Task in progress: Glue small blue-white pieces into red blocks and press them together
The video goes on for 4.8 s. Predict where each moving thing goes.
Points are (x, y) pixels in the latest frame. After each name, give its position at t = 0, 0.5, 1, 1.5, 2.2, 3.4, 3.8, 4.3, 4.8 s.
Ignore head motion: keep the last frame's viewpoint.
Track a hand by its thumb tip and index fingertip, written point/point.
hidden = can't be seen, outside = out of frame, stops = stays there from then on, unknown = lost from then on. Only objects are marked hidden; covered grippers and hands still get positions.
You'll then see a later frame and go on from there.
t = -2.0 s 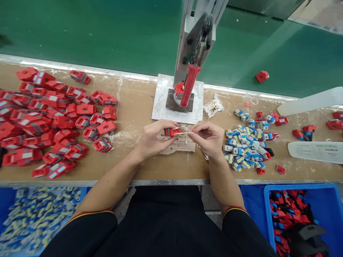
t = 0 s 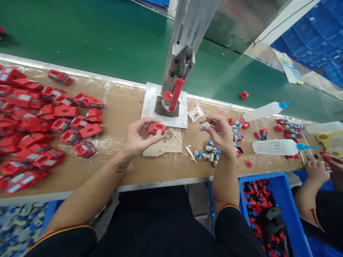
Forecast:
red toy block: (156, 129) (157, 131) (160, 134) (164, 127) (168, 141) (161, 103) (158, 100) (158, 102) (159, 88)
small blue-white piece: (204, 126) (184, 130) (171, 135) (167, 134) (170, 151) hidden (158, 110) (160, 110) (159, 96)
red block with blue-white piece attached: (167, 96) (167, 96) (167, 96) (167, 96) (167, 96) (167, 96) (167, 96) (173, 98) (209, 112)
red press lever handle: (176, 95) (176, 95) (176, 95) (176, 95) (176, 95) (190, 91) outside outside outside
left hand: (164, 136)/(160, 125) (165, 141)/(161, 126) (168, 143)/(165, 129) (169, 148)/(165, 120) (168, 161)/(166, 134) (161, 118)/(166, 108) (158, 117)/(165, 106) (159, 117)/(164, 103) (162, 104)/(157, 83)
right hand: (204, 127)/(204, 120) (180, 137)/(185, 127) (169, 139)/(169, 133) (167, 140)/(162, 139) (170, 160)/(172, 129) (212, 121)/(182, 106) outside (171, 102)/(172, 95) (210, 109)/(197, 103)

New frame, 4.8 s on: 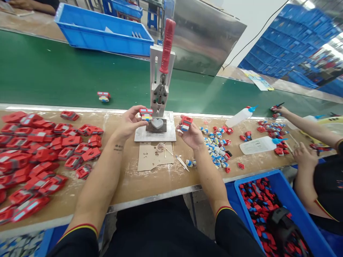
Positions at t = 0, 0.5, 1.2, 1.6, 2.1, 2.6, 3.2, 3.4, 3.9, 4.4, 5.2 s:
red toy block: (146, 112) (141, 109) (147, 114) (148, 115) (157, 117) stops
red block with blue-white piece attached: (185, 124) (188, 130) (183, 128) (187, 129) (191, 135) (189, 135) hidden hidden hidden hidden (193, 134)
red press lever handle: (167, 46) (167, 46) (167, 46) (167, 46) (167, 46) (165, 46) (161, 109) (162, 112) (162, 118) (159, 116) (159, 115)
left hand: (149, 124)/(144, 109) (147, 120)/(140, 106) (151, 121)/(147, 111) (152, 122)/(147, 112) (159, 123)/(156, 115) stops
right hand: (187, 122)/(178, 119) (191, 127)/(181, 121) (182, 133)/(189, 128) (184, 133)/(192, 128) (190, 133)/(194, 132) (154, 41)/(161, 28) (157, 118)/(149, 109) (158, 121)/(150, 113) (165, 126)/(162, 120) (150, 123)/(158, 123) (192, 141)/(190, 133)

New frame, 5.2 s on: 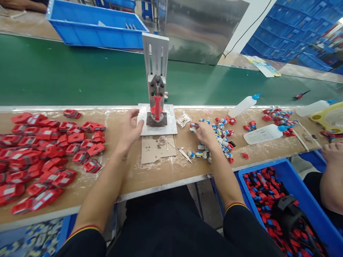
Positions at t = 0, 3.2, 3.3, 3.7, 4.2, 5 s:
red block with blue-white piece attached: (194, 126) (219, 247) (220, 235) (213, 189) (192, 150) (159, 100)
left hand: (144, 123)/(141, 113) (231, 222)/(224, 210) (232, 230)/(221, 206) (216, 203)/(211, 172) (197, 173)/(191, 147) (173, 138)/(169, 106)

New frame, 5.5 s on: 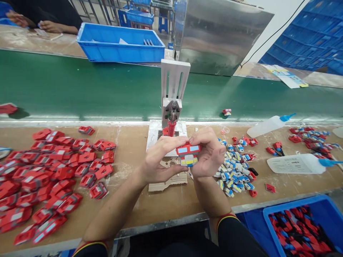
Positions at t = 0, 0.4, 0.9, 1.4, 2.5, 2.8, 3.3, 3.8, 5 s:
red toy block: (167, 131) (167, 131) (167, 131) (167, 131) (178, 135) (191, 141) (217, 146) (241, 123) (200, 119)
small blue-white piece: hidden hidden hidden hidden (176, 143) (188, 149) (212, 153) (230, 129) hidden
red block with blue-white piece attached: (188, 153) (170, 144) (148, 129) (158, 146) (155, 143) (156, 135) (159, 129) (161, 130) (168, 133)
red press lever handle: (171, 128) (171, 128) (171, 128) (170, 133) (183, 58) stops
left hand: (189, 172)/(188, 140) (170, 157)/(164, 130) (149, 138)/(152, 121) (161, 151)/(166, 142) (157, 148)/(161, 137) (158, 140)/(160, 128) (164, 135)/(160, 124) (164, 134)/(165, 123) (167, 138)/(170, 126)
right hand: (222, 144)/(191, 148) (222, 141)/(195, 138) (177, 139)/(179, 141) (169, 160)/(163, 150) (177, 137)/(177, 133) (195, 143)/(188, 134) (220, 147)/(207, 137) (241, 129)/(241, 115) (203, 119)/(200, 116)

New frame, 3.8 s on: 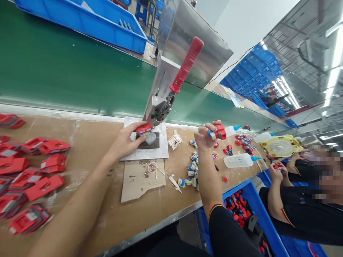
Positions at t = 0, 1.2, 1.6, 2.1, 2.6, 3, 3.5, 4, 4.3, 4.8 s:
red toy block: (220, 131) (180, 122) (180, 133) stops
small blue-white piece: (212, 134) hidden (183, 130) stops
red block with blue-white piece attached: (144, 130) (150, 134) stops
red press lever handle: (186, 65) (186, 65) (186, 65) (180, 134) (171, 141) (172, 140) (162, 143) (157, 143) (156, 136) (158, 136)
left hand: (145, 135)/(147, 123) (147, 139)/(151, 126) (146, 140)/(151, 127) (147, 139)/(151, 126) (148, 139)/(152, 125) (147, 139)/(152, 126) (148, 139)/(152, 126) (149, 136)/(152, 126) (150, 137)/(152, 127) (103, 105)/(104, 96)
right hand: (216, 135)/(215, 123) (181, 122)/(178, 119) (198, 95)/(201, 77) (165, 134)/(166, 118) (159, 147)/(155, 142) (162, 145)/(158, 136) (168, 147)/(161, 144) (153, 151)/(152, 146) (146, 144)/(147, 140) (182, 146)/(189, 138)

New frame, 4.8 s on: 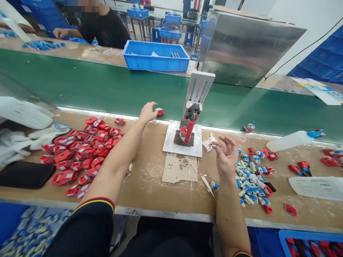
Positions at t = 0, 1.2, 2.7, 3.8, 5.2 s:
thin glue swab: (192, 166) (192, 166) (188, 163) (182, 164) (183, 166)
red toy block: hidden hidden (171, 156) (178, 167) (176, 165)
left hand: (157, 112)/(158, 106) (145, 120)/(141, 113) (175, 164)/(170, 152) (183, 173)/(182, 163) (180, 170)/(180, 162)
right hand: (214, 145)/(223, 139) (222, 148)/(224, 146) (184, 161)/(184, 163) (187, 161)/(192, 166) (185, 163)/(190, 167)

